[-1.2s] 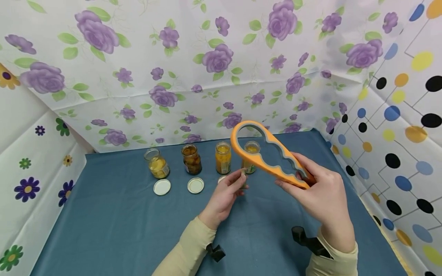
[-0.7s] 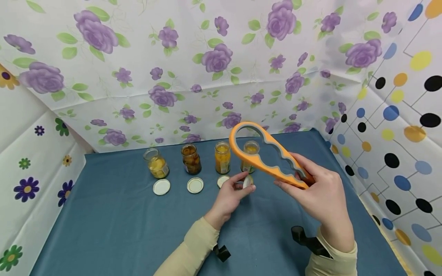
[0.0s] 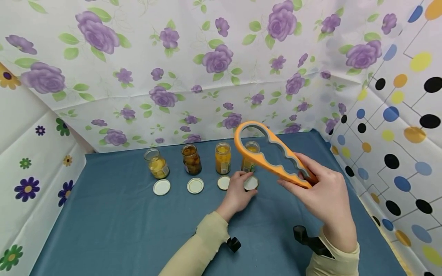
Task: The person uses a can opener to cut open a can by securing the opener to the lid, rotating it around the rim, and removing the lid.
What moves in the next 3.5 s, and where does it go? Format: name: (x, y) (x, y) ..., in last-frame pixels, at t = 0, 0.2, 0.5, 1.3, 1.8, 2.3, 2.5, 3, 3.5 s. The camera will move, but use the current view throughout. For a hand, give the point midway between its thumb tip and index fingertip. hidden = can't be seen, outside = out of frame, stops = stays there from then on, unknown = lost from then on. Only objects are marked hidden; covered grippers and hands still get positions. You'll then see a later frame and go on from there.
orange and gray jar opener: (275, 154) (275, 154) (274, 156) (274, 156) (285, 145) (294, 146) (295, 159) (293, 171) (292, 173)
left hand: (252, 180) (252, 181) (252, 181) (253, 182) (250, 185) (206, 187) (188, 190) (168, 190) (156, 189)
right hand: (281, 167) (281, 167) (281, 168) (281, 168) (288, 160) (295, 157) (297, 166) (297, 179) (295, 190)

